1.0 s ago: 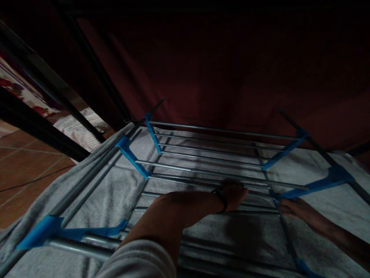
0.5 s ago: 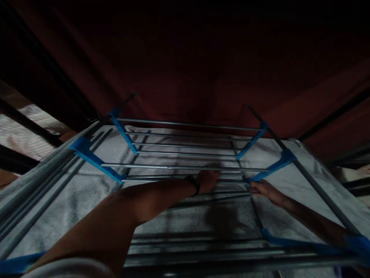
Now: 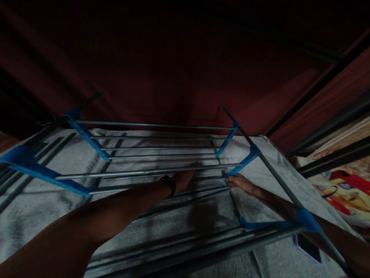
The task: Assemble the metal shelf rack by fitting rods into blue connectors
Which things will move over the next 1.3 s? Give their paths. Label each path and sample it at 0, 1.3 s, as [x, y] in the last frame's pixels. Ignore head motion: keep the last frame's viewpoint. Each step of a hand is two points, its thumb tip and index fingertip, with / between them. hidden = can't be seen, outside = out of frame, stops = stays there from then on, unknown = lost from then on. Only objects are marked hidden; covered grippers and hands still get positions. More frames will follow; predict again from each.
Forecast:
left hand: [189, 178]/[199, 169] [182, 187]/[193, 179]

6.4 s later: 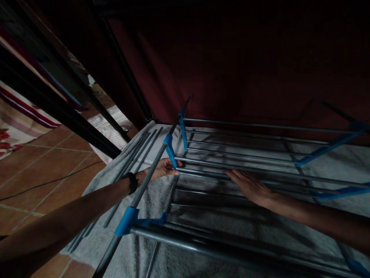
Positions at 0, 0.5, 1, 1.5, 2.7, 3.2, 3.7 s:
metal shelf rack frame with blue connectors: [240, 176] [241, 174] [242, 174] [242, 175] [241, 173] [237, 172] [233, 170]
gray metal rod: [240, 179] [241, 179] [242, 179] [243, 179] [242, 179] [250, 181] [245, 184]
left hand: [180, 175]/[181, 167] [182, 170]/[179, 167] [183, 171]/[179, 168] [184, 167]/[180, 167] stops
right hand: [241, 183]/[225, 176] [242, 183]/[224, 174] [234, 180]/[223, 174] [232, 178]/[223, 172] [231, 178]/[222, 172] [272, 194]/[255, 191] [352, 199]/[342, 191]

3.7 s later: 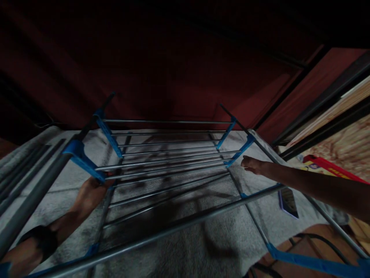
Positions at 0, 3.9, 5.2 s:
metal shelf rack frame with blue connectors: [173, 166] [180, 171] [181, 169]
gray metal rod: [175, 188] hidden [116, 94]
left hand: [115, 177]/[113, 177] [86, 131]/[98, 139] [80, 136]/[101, 135]

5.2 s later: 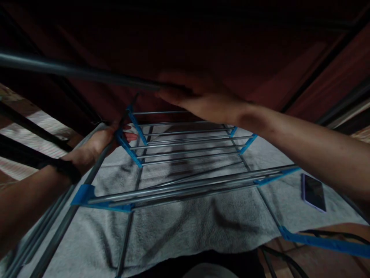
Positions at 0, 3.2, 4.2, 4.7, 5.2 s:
metal shelf rack frame with blue connectors: [193, 154] [195, 154] [195, 146] [196, 144] [198, 143]
gray metal rod: [133, 82] [187, 132] [191, 131] stops
left hand: [116, 123]/[129, 123] [197, 121]/[197, 110] [267, 130]/[265, 128] [267, 127]/[262, 129] [258, 127]/[254, 129]
right hand: [155, 91]/[153, 100] [183, 135]/[184, 133] [259, 119]/[258, 123] unknown

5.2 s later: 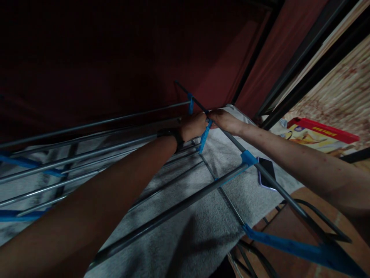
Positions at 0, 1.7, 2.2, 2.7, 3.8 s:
metal shelf rack frame with blue connectors: [133, 162] hidden [129, 176] [132, 173] [134, 173]

